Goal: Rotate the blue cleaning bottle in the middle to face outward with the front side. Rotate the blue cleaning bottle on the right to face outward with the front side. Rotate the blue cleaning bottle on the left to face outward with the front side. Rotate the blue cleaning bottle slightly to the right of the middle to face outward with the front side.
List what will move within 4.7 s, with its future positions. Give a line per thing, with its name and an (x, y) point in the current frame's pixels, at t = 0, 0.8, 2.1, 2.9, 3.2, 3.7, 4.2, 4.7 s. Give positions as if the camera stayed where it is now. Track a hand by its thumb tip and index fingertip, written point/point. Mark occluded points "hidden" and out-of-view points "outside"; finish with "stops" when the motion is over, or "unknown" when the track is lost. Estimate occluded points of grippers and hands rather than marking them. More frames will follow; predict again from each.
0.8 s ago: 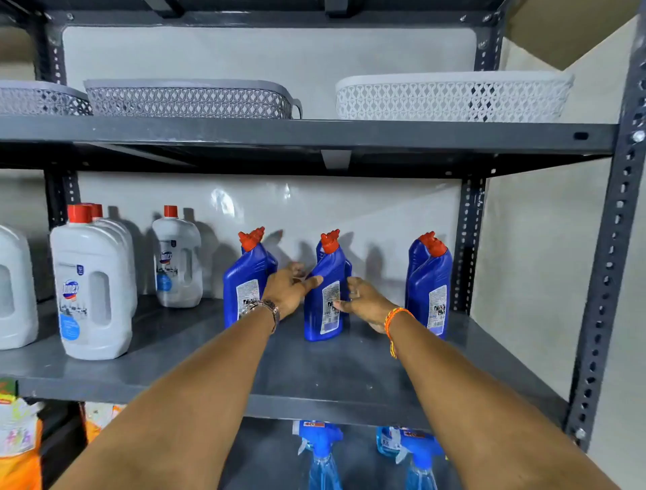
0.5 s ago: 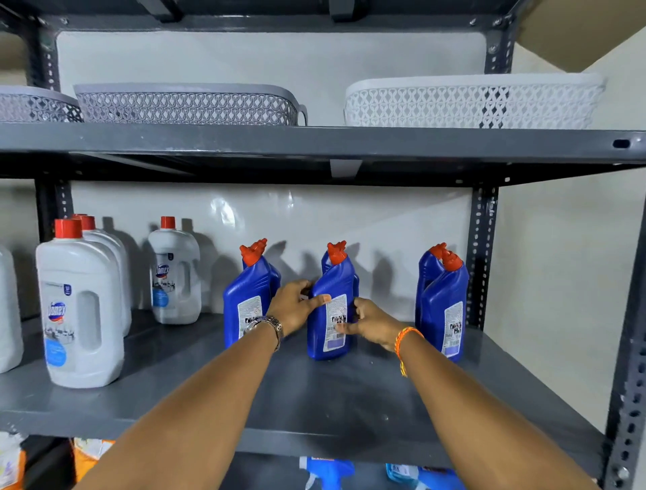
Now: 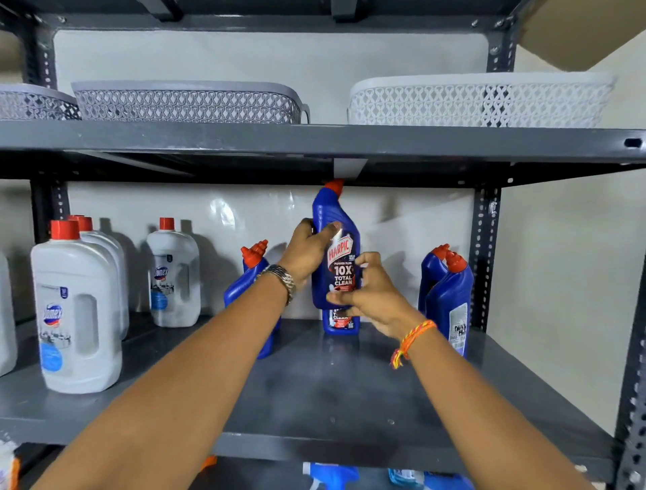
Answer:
blue Harpic bottle with red cap: (336, 255) (340, 315) stops
blue Harpic bottle with red cap: (450, 310) (450, 310) (463, 298) (461, 319) stops
blue Harpic bottle with red cap: (248, 298) (248, 298) (248, 298) (263, 311) (255, 313) (227, 271) (242, 311) (233, 325)
left hand: (338, 224)/(328, 231) (334, 298)/(325, 284) (464, 280)/(465, 278) (272, 281)/(265, 264) (249, 307)/(244, 304) (231, 244)/(230, 251) (231, 286)/(241, 292) (221, 327)/(227, 319)
right hand: (326, 301)/(351, 267) (357, 351)/(366, 320) (467, 334)/(473, 308) (343, 321)/(362, 282) (253, 351)/(259, 329) (218, 319)/(247, 291) (240, 347)/(257, 320) (234, 356)/(245, 336)

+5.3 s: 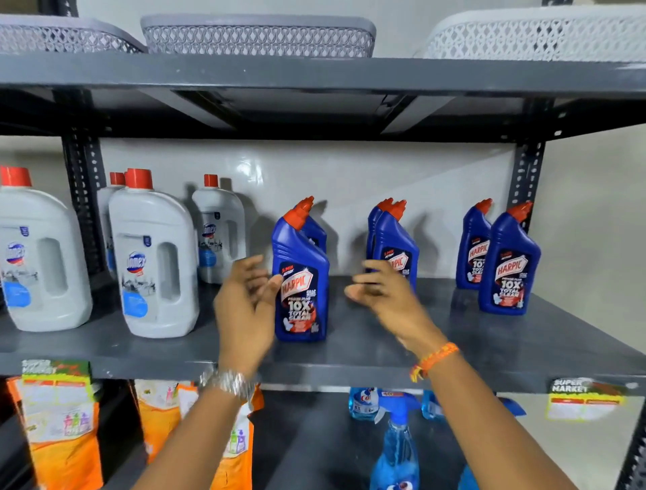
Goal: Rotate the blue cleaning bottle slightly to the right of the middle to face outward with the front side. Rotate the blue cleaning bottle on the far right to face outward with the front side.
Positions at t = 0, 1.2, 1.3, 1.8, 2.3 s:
blue Harpic bottle with red cap: (396, 258) (422, 288) stops
blue Harpic bottle with red cap: (509, 266) (509, 266) (509, 266) (514, 265) (553, 290)
left hand: (287, 283)/(282, 268) (415, 314)/(392, 278) (438, 308)/(425, 274) (521, 297)/(495, 273) (553, 328)/(528, 294)
right hand: (362, 286)/(371, 270) (450, 295)/(448, 286) (506, 283)/(513, 276) (531, 263)/(509, 272) (588, 291)/(550, 286)

